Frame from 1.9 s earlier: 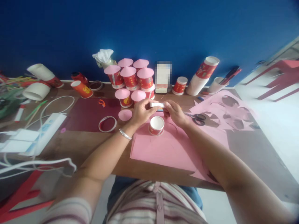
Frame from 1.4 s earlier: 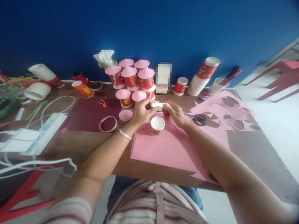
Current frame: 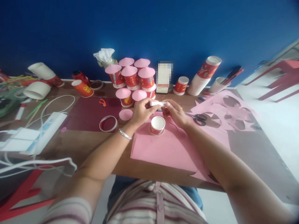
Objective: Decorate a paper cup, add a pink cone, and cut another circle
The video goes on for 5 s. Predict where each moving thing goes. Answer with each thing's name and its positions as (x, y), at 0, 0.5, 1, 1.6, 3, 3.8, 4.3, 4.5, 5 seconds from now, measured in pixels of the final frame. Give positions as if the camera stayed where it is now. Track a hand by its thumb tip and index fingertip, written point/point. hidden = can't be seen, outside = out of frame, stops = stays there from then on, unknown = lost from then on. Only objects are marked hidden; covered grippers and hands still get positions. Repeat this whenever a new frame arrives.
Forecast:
white glue tube: (158, 104) (158, 103) (158, 104) (159, 105) (171, 98) (176, 102) (170, 109) stops
left hand: (162, 106)/(158, 104) (162, 105)/(157, 105) (162, 107)/(158, 105) (163, 108)/(160, 104) (152, 106)/(155, 99) (162, 131)/(161, 116) stops
right hand: (166, 102)/(164, 109) (164, 103)/(163, 108) (167, 102)/(167, 112) (165, 104)/(164, 109) (177, 94)/(177, 102) (169, 106)/(171, 105) (161, 115)/(165, 113) stops

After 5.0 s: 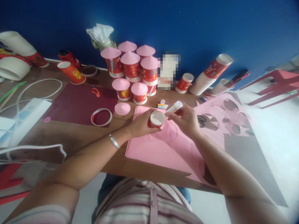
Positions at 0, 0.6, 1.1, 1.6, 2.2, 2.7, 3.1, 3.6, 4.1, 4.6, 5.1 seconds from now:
white glue tube: (174, 108) (172, 107) (174, 105) (170, 104) (164, 104) (164, 103) (168, 101) (160, 104) (161, 105) (157, 105) (156, 107)
left hand: (161, 129)/(160, 115) (162, 130)/(161, 118) (162, 131)/(161, 117) (162, 130)/(162, 118) (163, 130)/(163, 116) (163, 130)/(164, 116) (162, 131)/(162, 117) (162, 130)/(162, 118) (162, 131)/(162, 119) (162, 130)/(161, 121) (162, 130)/(163, 123)
right hand: (164, 112)/(169, 113) (161, 112)/(167, 112) (163, 108)/(167, 108) (160, 109)/(165, 110) (155, 109)/(161, 110) (155, 108)/(161, 109) (159, 105)/(165, 107) (152, 109)/(157, 110) (152, 110)/(158, 111) (150, 109)/(156, 111) (150, 112)/(157, 114)

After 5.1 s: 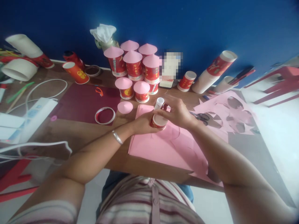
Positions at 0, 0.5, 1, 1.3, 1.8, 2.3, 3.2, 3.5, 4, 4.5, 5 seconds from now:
white glue tube: (158, 105) (159, 107) (156, 104) (159, 110) (152, 109) (158, 112) (177, 103) (178, 104) (177, 110) (170, 113) (174, 114)
short red paper cup: (159, 121) (159, 122) (159, 122) (158, 122) (158, 123) (158, 122) (157, 114) stops
left hand: (164, 128)/(165, 121) (163, 128)/(165, 116) (164, 128)/(164, 121) (164, 128)/(165, 120) (163, 128)/(165, 120) (164, 127)/(164, 120) (164, 124)/(159, 106) (162, 122)/(161, 104) (161, 122)/(160, 110) stops
right hand: (152, 109)/(159, 112) (153, 112)/(158, 113) (152, 109)/(156, 111) (153, 115)/(156, 114) (149, 112)/(153, 113) (152, 117)/(155, 118) (175, 100)/(174, 107) (174, 102)/(174, 105) (164, 112)/(171, 110) (162, 115)/(165, 112) (164, 116)/(169, 114)

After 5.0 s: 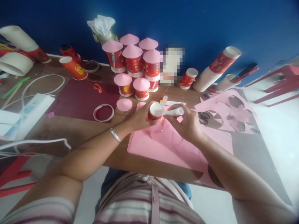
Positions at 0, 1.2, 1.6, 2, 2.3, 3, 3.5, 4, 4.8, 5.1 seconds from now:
white glue tube: (175, 112) (180, 104) (179, 105) (177, 102) (178, 102) (176, 98) (172, 95) (179, 96) (176, 108) (169, 107)
short red paper cup: (156, 112) (157, 113) (157, 113) (157, 113) (157, 113) (157, 113) (157, 113) (158, 113) (162, 121) (162, 121)
left hand: (161, 120)/(159, 109) (162, 121)/(160, 109) (161, 121)/(159, 110) (162, 122)/(160, 110) (161, 122)/(161, 109) (161, 122)/(160, 110) (162, 121)/(160, 114) (161, 122)/(161, 109) (173, 118)/(168, 98) (170, 111)/(168, 105)
right hand: (164, 114)/(169, 112) (168, 107)/(171, 104) (167, 109)/(171, 106) (165, 106)/(169, 103) (167, 105)/(171, 105) (163, 102)/(168, 103) (161, 101)/(166, 102) (171, 98)/(173, 98) (183, 107)/(175, 105) (185, 102)/(173, 104)

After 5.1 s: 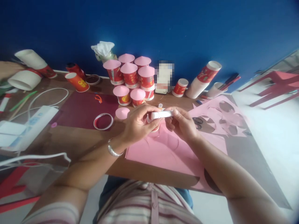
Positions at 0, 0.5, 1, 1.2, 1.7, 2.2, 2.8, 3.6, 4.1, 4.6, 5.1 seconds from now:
white glue tube: (161, 114) (158, 114) (158, 114) (158, 115) (159, 116) (159, 116) (158, 116) (181, 96) (179, 97) (179, 96) (173, 99)
small clear glue cap: (160, 105) (160, 105) (160, 105) (160, 105) (160, 105) (160, 105) (160, 105) hidden hidden (166, 95) (166, 95)
left hand: (162, 118)/(160, 113) (159, 118)/(155, 112) (159, 118)/(155, 113) (159, 119)/(154, 113) (160, 122)/(156, 115) (161, 121)/(156, 117) (161, 120)/(158, 111) (163, 101)/(165, 104) (162, 107)/(164, 107) (170, 96)/(170, 94) (169, 93)/(165, 94)
right hand: (174, 110)/(165, 112) (167, 116)/(168, 112) (167, 116)/(168, 112) (169, 114)/(164, 112) (170, 116)/(165, 113) (168, 118)/(167, 114) (168, 116)/(168, 113) (184, 98)/(186, 101) (183, 98)/(185, 101) (182, 100)/(181, 99) (178, 102)/(177, 102)

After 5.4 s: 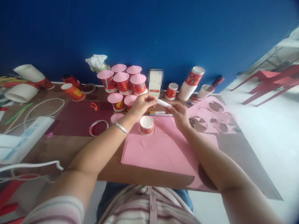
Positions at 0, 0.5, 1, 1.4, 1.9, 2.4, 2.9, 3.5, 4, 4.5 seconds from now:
white glue tube: (164, 103) (161, 108) (160, 109) (156, 109) stops
left hand: (161, 101)/(156, 100) (150, 106)/(150, 103) (151, 114)/(151, 111) (125, 106)/(123, 103) (124, 108)/(123, 109) (124, 109)/(124, 111) (124, 109)/(125, 110) (125, 110)/(126, 111) stops
right hand: (167, 106)/(167, 105) (166, 108)/(165, 106) (166, 111)/(163, 108) (158, 103)/(160, 92) (134, 93)/(139, 76) (138, 89)/(143, 78) (140, 93)/(145, 79) (137, 89)/(145, 75) (135, 89)/(142, 74) (138, 88)/(144, 72)

